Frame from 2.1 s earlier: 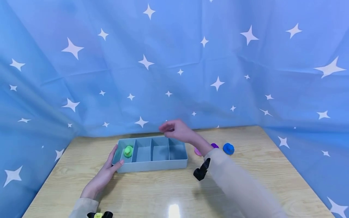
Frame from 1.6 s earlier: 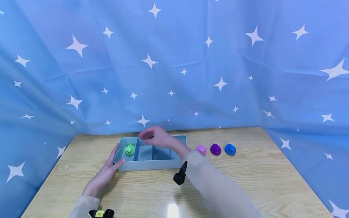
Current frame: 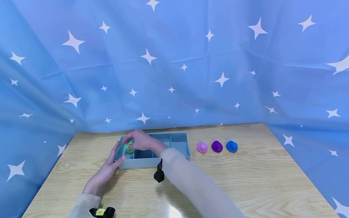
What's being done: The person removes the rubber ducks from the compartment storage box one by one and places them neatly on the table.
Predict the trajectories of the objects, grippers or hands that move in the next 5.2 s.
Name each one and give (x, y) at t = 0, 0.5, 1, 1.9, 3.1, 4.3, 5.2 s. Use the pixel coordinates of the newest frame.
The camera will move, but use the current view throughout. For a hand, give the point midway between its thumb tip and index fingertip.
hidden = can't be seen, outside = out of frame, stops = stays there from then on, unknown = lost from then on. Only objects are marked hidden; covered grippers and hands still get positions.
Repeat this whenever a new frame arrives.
green rubber duck: (130, 148) (130, 148) (130, 147) (129, 148) (128, 153) (125, 150) (146, 135)
right hand: (129, 147) (131, 146) (131, 146) (131, 147) (128, 153) (126, 149) (150, 134)

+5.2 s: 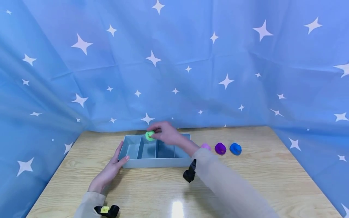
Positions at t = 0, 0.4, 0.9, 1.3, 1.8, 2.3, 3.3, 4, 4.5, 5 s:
green rubber duck: (150, 136) (175, 134) (212, 129) (235, 130) (244, 135) (247, 140) (251, 147) stops
right hand: (153, 134) (178, 133) (218, 127) (240, 130) (250, 134) (252, 139) (256, 146) stops

